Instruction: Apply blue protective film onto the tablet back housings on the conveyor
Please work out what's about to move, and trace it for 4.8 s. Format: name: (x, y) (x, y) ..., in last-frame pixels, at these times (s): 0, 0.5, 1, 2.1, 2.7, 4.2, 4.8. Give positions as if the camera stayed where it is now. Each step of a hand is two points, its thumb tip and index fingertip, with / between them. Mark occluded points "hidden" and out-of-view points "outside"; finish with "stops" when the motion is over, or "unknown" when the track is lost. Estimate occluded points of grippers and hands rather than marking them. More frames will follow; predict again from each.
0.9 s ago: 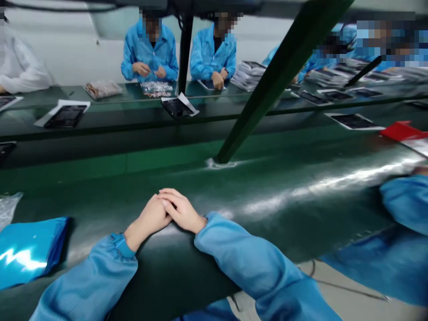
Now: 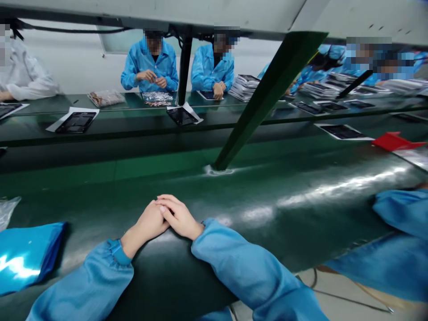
left hand: (169, 215)/(174, 215) (170, 210)/(175, 202) (178, 212)/(177, 198) (162, 198)/(160, 182) (155, 202)/(161, 189) (161, 201)/(163, 189) (162, 202)/(164, 190)
right hand: (161, 209)/(152, 204) (191, 184)/(169, 184) (200, 178)/(178, 178) (191, 179)/(172, 184) (155, 220)/(154, 216) (153, 223)/(147, 211) (154, 222)/(148, 211)

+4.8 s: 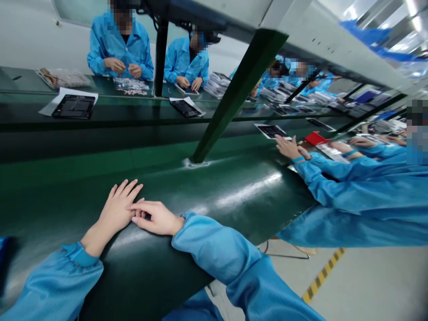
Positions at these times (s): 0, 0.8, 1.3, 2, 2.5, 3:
left hand: (139, 197)/(141, 185) (97, 174)/(136, 172) (103, 174)/(137, 172) (134, 190)/(128, 173) (139, 196)/(144, 185) (133, 189)/(120, 175)
right hand: (130, 219)/(123, 209) (132, 220)/(132, 194) (148, 196)/(152, 175) (134, 203)/(143, 182) (150, 193)/(142, 179) (156, 185)/(160, 170)

